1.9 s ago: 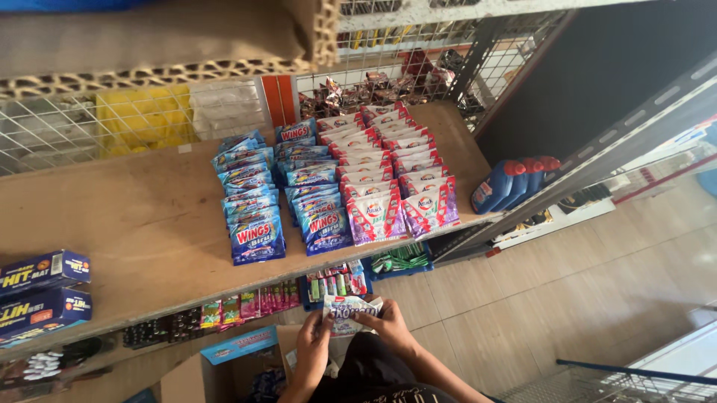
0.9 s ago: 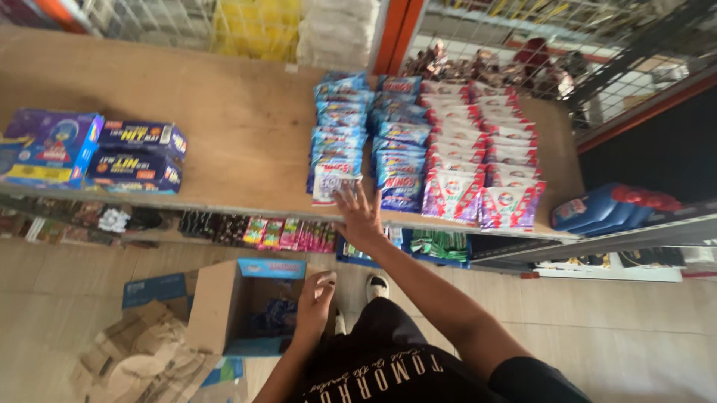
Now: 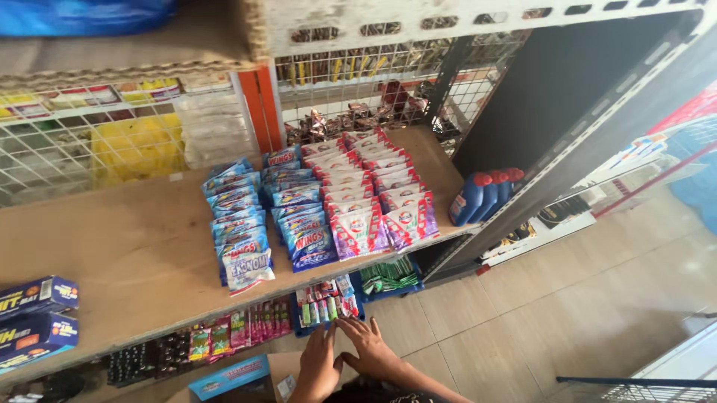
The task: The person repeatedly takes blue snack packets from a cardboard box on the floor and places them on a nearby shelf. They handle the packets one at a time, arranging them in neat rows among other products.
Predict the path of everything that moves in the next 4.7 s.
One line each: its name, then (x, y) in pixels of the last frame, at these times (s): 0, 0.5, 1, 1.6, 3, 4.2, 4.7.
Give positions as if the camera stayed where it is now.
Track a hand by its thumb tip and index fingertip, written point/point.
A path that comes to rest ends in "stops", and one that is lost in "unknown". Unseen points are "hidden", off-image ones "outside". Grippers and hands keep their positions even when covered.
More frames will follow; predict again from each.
left hand: (341, 358)/(333, 321) (389, 358)/(376, 324) (406, 367)/(388, 332) (408, 396)/(381, 374) outside outside outside
right hand: (344, 359)/(339, 318) (393, 355)/(386, 317) (414, 362)/(398, 327) (416, 381)/(396, 350) outside outside outside

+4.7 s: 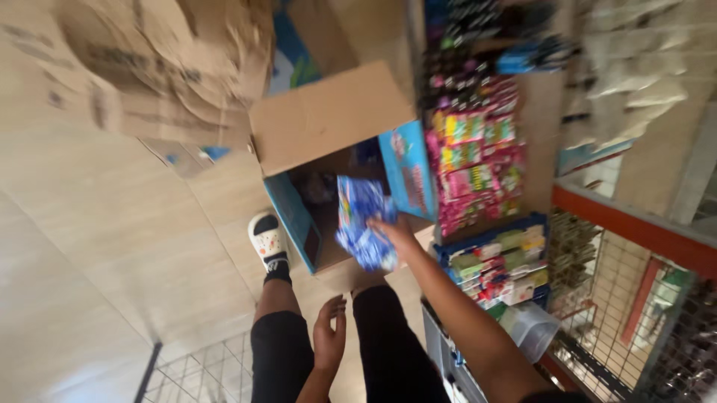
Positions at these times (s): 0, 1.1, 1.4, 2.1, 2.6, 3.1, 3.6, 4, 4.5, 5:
bunch of blue Wings packets: (365, 221) outside outside outside outside stops
left hand: (340, 313)/(339, 298) (457, 359)/(458, 328) (510, 379)/(509, 347) (558, 347)/(555, 317) (648, 322)/(642, 297) (613, 362)/(604, 329) outside outside outside outside
right hand: (372, 224)/(376, 218) outside outside outside outside outside outside outside outside outside

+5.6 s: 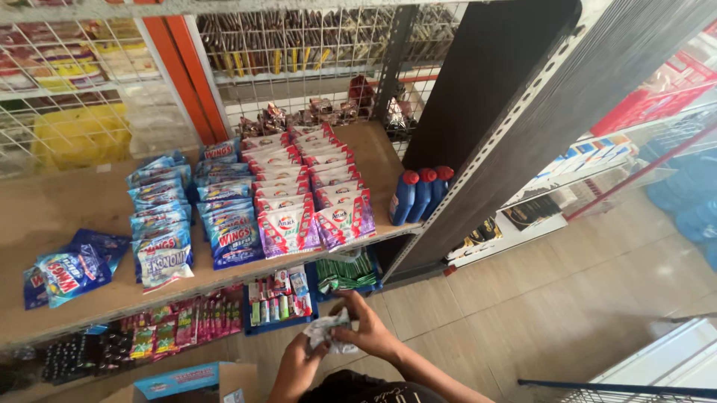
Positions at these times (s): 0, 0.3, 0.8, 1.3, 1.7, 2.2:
crumpled white packet: (330, 331) (336, 346) (330, 350) (328, 353) (328, 373) (331, 369)
left hand: (326, 345)/(320, 334) (335, 355)/(328, 339) (329, 356)/(327, 341) (327, 356)/(327, 351) (327, 357)/(326, 367) (326, 352)/(330, 364)
right hand: (333, 336)/(334, 308) (334, 348)/(333, 332) (336, 348)/(334, 332) (338, 348)/(334, 337) (333, 356)/(330, 349) (331, 354)/(330, 348)

